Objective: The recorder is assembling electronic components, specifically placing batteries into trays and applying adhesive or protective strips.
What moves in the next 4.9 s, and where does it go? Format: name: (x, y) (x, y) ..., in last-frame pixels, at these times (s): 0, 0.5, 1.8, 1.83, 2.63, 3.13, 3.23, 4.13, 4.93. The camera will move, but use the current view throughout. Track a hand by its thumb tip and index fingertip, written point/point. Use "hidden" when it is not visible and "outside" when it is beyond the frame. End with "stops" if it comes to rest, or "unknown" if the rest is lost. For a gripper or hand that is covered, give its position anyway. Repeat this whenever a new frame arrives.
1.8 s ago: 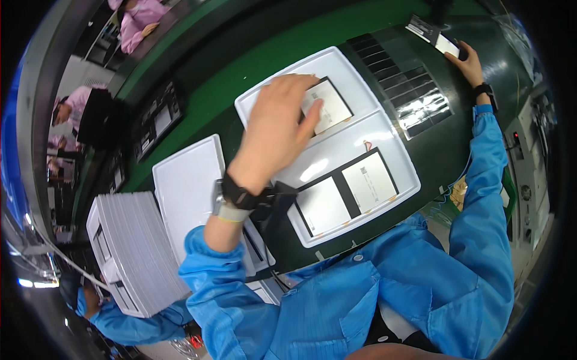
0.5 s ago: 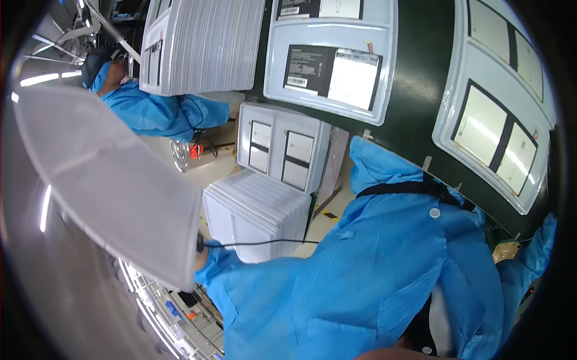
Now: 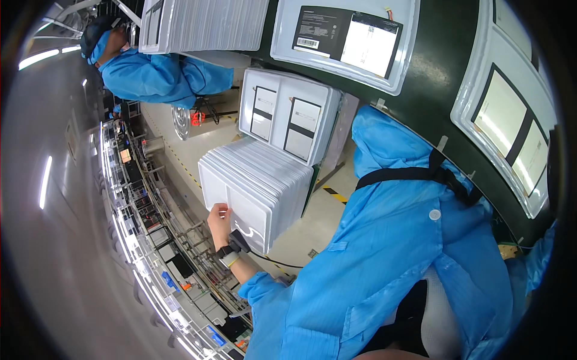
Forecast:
empty white plastic tray: (234, 207) (252, 193) hidden hidden hidden hidden hidden hidden hidden
left hand: (230, 210)/(226, 207) (232, 147)/(228, 143) unknown

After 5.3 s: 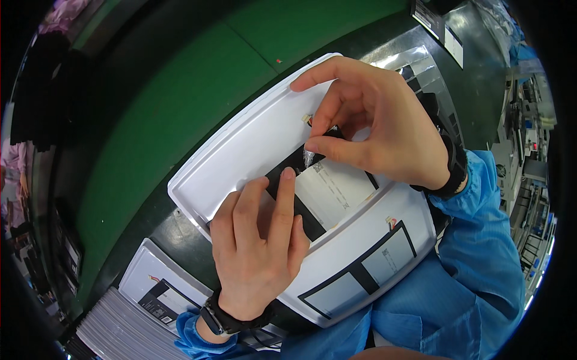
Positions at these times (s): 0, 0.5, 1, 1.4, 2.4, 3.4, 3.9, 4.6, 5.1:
clear sheet of black adhesive strips: (419, 76) (419, 76) (419, 76) (419, 76) (407, 134) (415, 131) (450, 175) stops
black adhesive strip: hidden hidden hidden hidden (382, 74) (402, 63) (454, 197) (377, 248) (376, 241)
left hand: (284, 224)/(287, 179) (277, 224)/(281, 173) (273, 223)/(281, 174) (260, 217)/(272, 173) (386, 77)/(375, 70) (389, 50)/(372, 47) (428, 201)/(462, 218) (347, 269)/(350, 262) (345, 271)/(348, 262)
right hand: (318, 145)/(300, 92) (321, 152)/(296, 89) (347, 162)/(316, 105) (445, 130)/(441, 107) (397, 71)/(417, 42) (424, 70)/(438, 26) (486, 152)/(453, 89) (399, 234)/(396, 195) (396, 228)/(395, 187)

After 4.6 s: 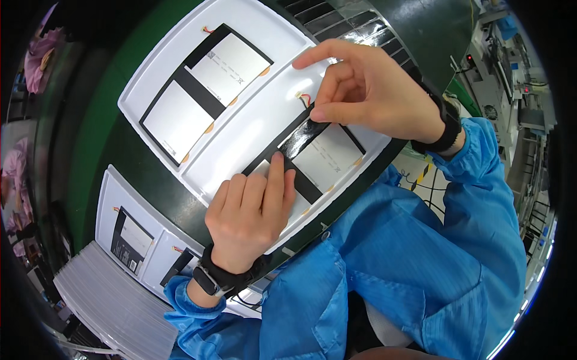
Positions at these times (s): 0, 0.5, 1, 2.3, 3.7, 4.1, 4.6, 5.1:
white tray holding two batteries: (248, 117) (248, 117) (248, 117) (248, 117) (195, 115) outside (107, 321) (108, 326)
black adhesive strip: (206, 48) (206, 48) (206, 48) (206, 48) outside (38, 281) (74, 284) (76, 291)
black adhesive strip: (302, 137) (300, 130) (300, 130) (302, 123) (303, 116) (149, 338) (122, 322) (126, 330)
left hand: (281, 174)/(276, 158) (279, 177)/(275, 160) (280, 178)/(277, 158) (274, 179)/(280, 135) (209, 234)/(156, 207) outside/(119, 359) (119, 344)/(113, 341) (121, 347)/(117, 345)
right hand: (319, 112)/(304, 73) (316, 109)/(305, 68) (316, 107)/(306, 69) (337, 189)/(297, 150) (399, 110)/(375, 42) (199, 349)/(147, 312) outside/(184, 354) (228, 316)/(191, 308)

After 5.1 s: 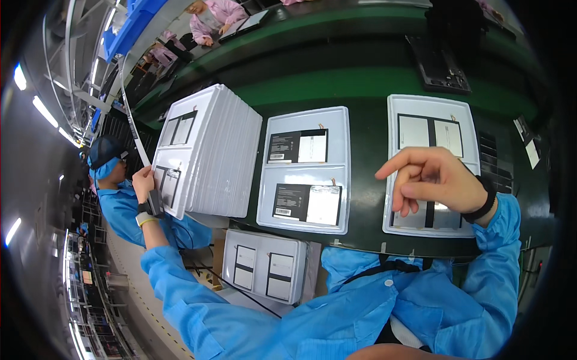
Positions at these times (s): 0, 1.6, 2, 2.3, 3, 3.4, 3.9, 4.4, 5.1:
white tray holding two batteries: (179, 151) (301, 82) stops
flat black and silver battery: (527, 142) (528, 139) (527, 139) (521, 126) hidden hidden (511, 80) (520, 94) (522, 74)
black tablet housing: (437, 65) (437, 65) (437, 65) (437, 65) (430, 64) (466, 65) (466, 65) (433, 66) (431, 74)
left hand: (152, 170)/(151, 165) (425, 111)/(424, 98) (416, 85)/(408, 75) (408, 92)/(386, 75) (436, 72)/(430, 79) (468, 57)/(471, 80) (468, 59)/(466, 62) (428, 59)/(410, 37) (434, 81)/(428, 75)
right hand: (404, 191)/(381, 178) (512, 132)/(523, 114) (516, 138)/(523, 105) (502, 117)/(512, 83) (529, 72)/(517, 57) unknown

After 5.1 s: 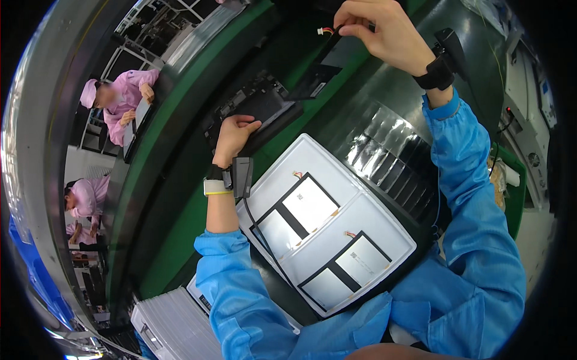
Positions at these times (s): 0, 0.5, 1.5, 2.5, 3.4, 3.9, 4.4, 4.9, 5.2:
flat black and silver battery: (320, 67) (253, 74) (234, 136) (231, 145) (222, 154) (217, 158) (201, 178) (186, 203) (186, 203)
clear sheet of black adhesive strips: (392, 162) (392, 162) (392, 162) (392, 162) (392, 162) (392, 162) (392, 162) (392, 165) (378, 160)
black tablet housing: (254, 112) (255, 113) (238, 133) (237, 139) (222, 150) (215, 152) (200, 172) (186, 199) (186, 199)
left hand: (259, 123)/(251, 121) (258, 129)/(254, 130) (227, 178)/(198, 133) (224, 174)/(206, 146) (245, 168)/(215, 139) (231, 181)/(192, 162) (217, 186)/(188, 165) (373, 168)/(365, 140) (372, 171)/(364, 145)
right hand: (345, 32)/(343, 27) (267, 34)/(263, 29) (248, 99)/(246, 93) (250, 128)/(239, 108) (240, 160)/(225, 135) (235, 154)/(226, 131) (377, 138)/(393, 98) (378, 138)/(375, 129) (380, 124)/(372, 106)

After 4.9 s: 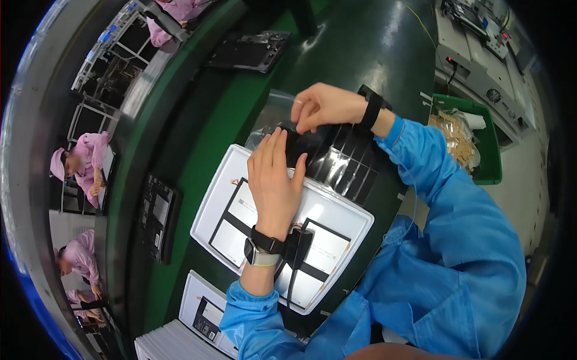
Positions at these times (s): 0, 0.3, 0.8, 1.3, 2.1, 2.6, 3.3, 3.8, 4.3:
clear sheet of black adhesive strips: (320, 148) (304, 147) (310, 142) stops
flat black and silver battery: (211, 322) (211, 322) (211, 322) (196, 314) (185, 223) (188, 237) (169, 246) (167, 254) (187, 247)
tan adhesive backing paper: hidden hidden hidden hidden (193, 191) (192, 215) (190, 210) (208, 244) (454, 88)
left hand: (303, 157)/(285, 133) (303, 160)/(284, 139) (210, 307)/(194, 294) (206, 315)/(181, 314) (180, 212)/(174, 205) (181, 218)/(177, 202) (147, 236)/(161, 207) (144, 247)/(156, 209) (146, 241)/(171, 191)
right hand: (301, 129)/(298, 122) (301, 116)/(292, 103) (311, 108)/(298, 93) (202, 120)/(221, 117) (199, 188)/(196, 183) (198, 210)/(195, 206) (199, 192)/(193, 188) (218, 237)/(217, 233) (465, 83)/(460, 75)

